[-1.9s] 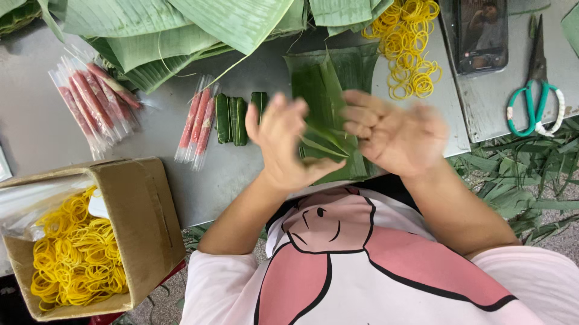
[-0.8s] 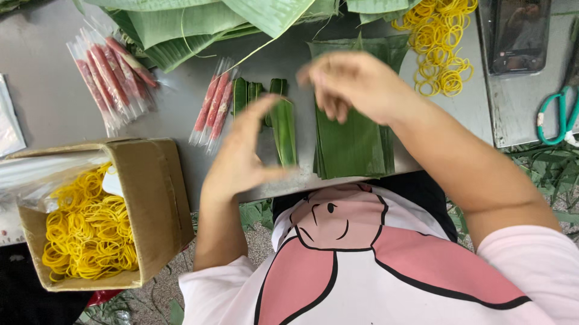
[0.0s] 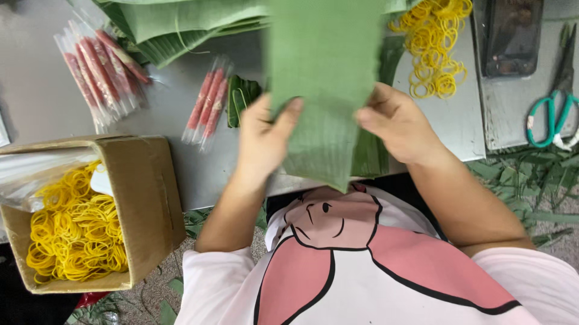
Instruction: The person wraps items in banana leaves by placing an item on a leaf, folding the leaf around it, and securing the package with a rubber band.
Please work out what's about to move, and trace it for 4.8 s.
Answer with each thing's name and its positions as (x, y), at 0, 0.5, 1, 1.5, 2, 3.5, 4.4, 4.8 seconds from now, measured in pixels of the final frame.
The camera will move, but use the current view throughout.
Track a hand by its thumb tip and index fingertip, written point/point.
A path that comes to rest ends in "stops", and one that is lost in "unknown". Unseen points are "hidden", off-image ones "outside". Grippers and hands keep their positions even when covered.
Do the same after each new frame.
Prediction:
long banana leaf: (321, 86) (234, 55) (299, 76) (323, 102) (390, 139) (357, 143) (348, 106) (347, 105)
teal-handled scissors: (561, 93) (561, 93) (550, 86) (502, 153) (459, 186) (568, 97) stops
plastic-wrapped pink meat stick: (198, 103) (198, 103) (198, 103) (198, 103) (198, 103) (198, 103) (210, 78) (219, 89)
left hand: (293, 102)/(297, 91) (234, 77)/(250, 71) (297, 94)/(304, 79) (365, 107)/(360, 92) (435, 155)/(436, 128) (342, 120)/(359, 120) (210, 92)/(199, 84) (241, 113)/(226, 85)
right hand: (368, 111)/(342, 100) (546, 79)/(512, 102) (524, 102)/(546, 77) (495, 163)/(496, 160) (453, 211)/(431, 183) (364, 199)/(346, 164) (353, 148)/(332, 133) (338, 162)/(335, 128)

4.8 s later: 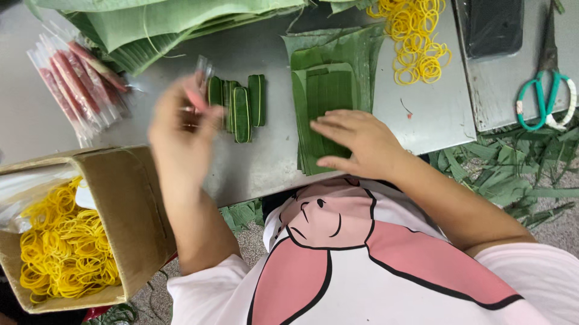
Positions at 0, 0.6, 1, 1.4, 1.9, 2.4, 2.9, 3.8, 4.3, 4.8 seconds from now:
long banana leaf: (327, 101) (328, 99) (328, 99) (326, 103) (329, 101) (332, 95) (330, 81) hidden hidden hidden
plastic-wrapped pink meat stick: (195, 95) (326, 123) (331, 131) (333, 131) hidden hidden hidden hidden hidden hidden
banana leaf parcel: hidden hidden hidden hidden hidden hidden hidden (330, 130) (334, 132) (332, 113)
left hand: (221, 117)/(202, 91) (316, 121)/(321, 114) (305, 129)/(293, 140) (319, 136)/(310, 136) (323, 127)/(321, 115) (326, 119)/(323, 106) (323, 102)/(322, 87) (320, 131)/(320, 119) (332, 141)/(329, 125) (325, 129)/(324, 109)
right hand: (324, 160)/(318, 125) (338, 141)/(337, 129) (361, 124)/(356, 138) (348, 133)/(360, 131) (343, 128)/(338, 114) (342, 123)/(341, 107) (346, 103)/(334, 84) (342, 138)/(339, 123) (345, 143)/(342, 124) (341, 126)/(338, 108)

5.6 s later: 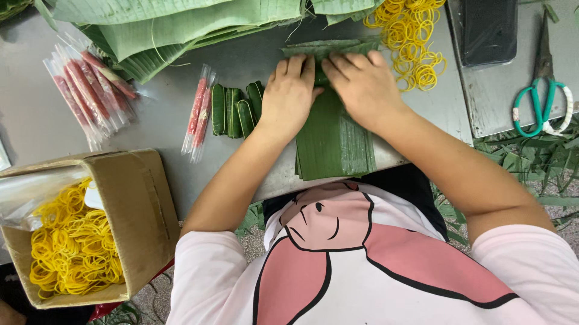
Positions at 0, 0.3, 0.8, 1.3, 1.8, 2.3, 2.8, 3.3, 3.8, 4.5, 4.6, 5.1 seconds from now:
banana leaf parcel: (320, 70) (318, 78) (323, 128) (346, 132) (347, 155) (340, 141) (355, 133) (350, 142) (345, 127) (319, 111) (325, 121) (317, 151)
yellow rubber band: hidden hidden hidden hidden hidden hidden hidden hidden (370, 88) (316, 119) (316, 124) (340, 115)
left hand: (317, 92)/(311, 57) (319, 90)/(308, 53) (325, 137)/(327, 103) (339, 179)/(321, 92) (332, 160)/(350, 112) (340, 154)/(347, 107) (338, 151)/(355, 109) (357, 177)/(337, 105) (349, 169)/(334, 94) (326, 151)/(305, 75) (322, 154)/(327, 92) (341, 168)/(286, 128)
right hand: (336, 87)/(327, 62) (335, 90)/(329, 57) (340, 161)/(329, 110) (350, 173)/(339, 110) (339, 164)/(335, 140) (343, 157)/(342, 126) (368, 119)/(359, 112) (394, 71)/(399, 62) (388, 93)/(389, 83) (338, 158)/(344, 155) (330, 160)/(335, 150) (340, 129)/(326, 95)

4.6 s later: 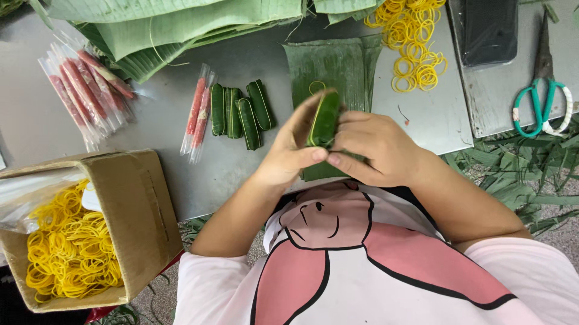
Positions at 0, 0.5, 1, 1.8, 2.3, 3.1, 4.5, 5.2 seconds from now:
banana leaf parcel: (324, 119) (316, 149) (329, 144) (215, 106) (217, 112) stops
yellow rubber band: (315, 122) (339, 114) (347, 146) hidden hidden hidden hidden hidden
wide banana leaf: hidden hidden hidden hidden hidden (289, 59) (118, 102) (332, 115)
left hand: (321, 151)/(326, 90) (340, 166)/(286, 125) (341, 180)/(326, 101) (216, 116)/(202, 83) (169, 23)/(172, 30) (241, 93)/(245, 88) (220, 170)/(223, 116) (319, 127)/(334, 117)
right hand: (329, 158)/(334, 148) (339, 127)/(325, 94) (345, 133)/(327, 120) (354, 71)/(358, 68) (375, 86)/(374, 85) (356, 84)/(365, 51) outside (339, 104)/(332, 72)

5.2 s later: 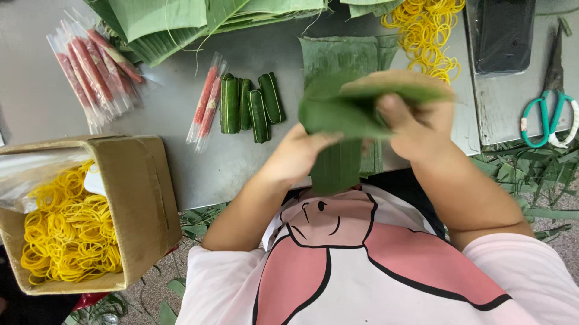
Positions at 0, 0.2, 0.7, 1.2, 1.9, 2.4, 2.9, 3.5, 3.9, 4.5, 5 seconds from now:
plastic-wrapped pink meat stick: (204, 97) (204, 97) (204, 97) (204, 97) (214, 85) (322, 129) (342, 136) hidden hidden hidden hidden
wide banana leaf: (348, 117) (304, 118) (335, 146) (345, 165) (346, 110) (341, 104) (342, 106) (346, 108) (341, 102) (336, 88) (334, 136)
left hand: (333, 129)/(349, 119) (324, 114)/(344, 106) (307, 107)/(333, 108) (343, 167)/(339, 157) (209, 96)/(198, 92) (303, 126)/(311, 118) (327, 139)/(321, 134) (337, 135)/(336, 121) (335, 120)/(335, 106) (333, 157)/(335, 139) (325, 172)/(327, 161)
right hand: (361, 107)/(355, 74) (356, 137)/(349, 96) (348, 199)/(324, 159) (342, 143)/(363, 135) (344, 149)/(328, 137) (348, 141)/(344, 134) (355, 139)/(365, 134) (354, 140)/(351, 124) (351, 126)/(347, 113) (352, 99)/(346, 79) (351, 162)/(345, 132)

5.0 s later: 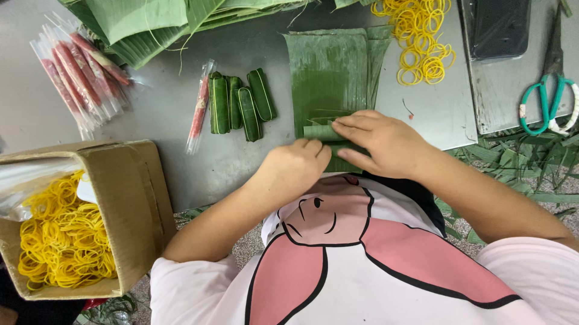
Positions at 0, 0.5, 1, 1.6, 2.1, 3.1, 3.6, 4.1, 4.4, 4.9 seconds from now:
banana leaf parcel: (333, 144) (335, 122) (334, 117) (328, 88) (325, 58) (334, 114) (337, 118) (352, 146) (348, 149) (362, 131)
left hand: (318, 167)/(320, 157) (328, 117)/(319, 112) (329, 125)/(323, 110) (322, 96)/(318, 83) (315, 74)/(316, 47) (331, 117)/(338, 89) (341, 158)/(323, 84) (327, 148)/(358, 108) (338, 145)/(360, 125) (343, 148)/(361, 105)
right hand: (343, 156)/(337, 125) (345, 128)/(346, 110) (342, 127)/(341, 108) (336, 99)/(335, 84) (338, 79)/(332, 55) (345, 158)/(334, 102) (345, 156)/(333, 92) (340, 146)/(335, 135) (334, 154)/(332, 131) (379, 113)/(361, 109)

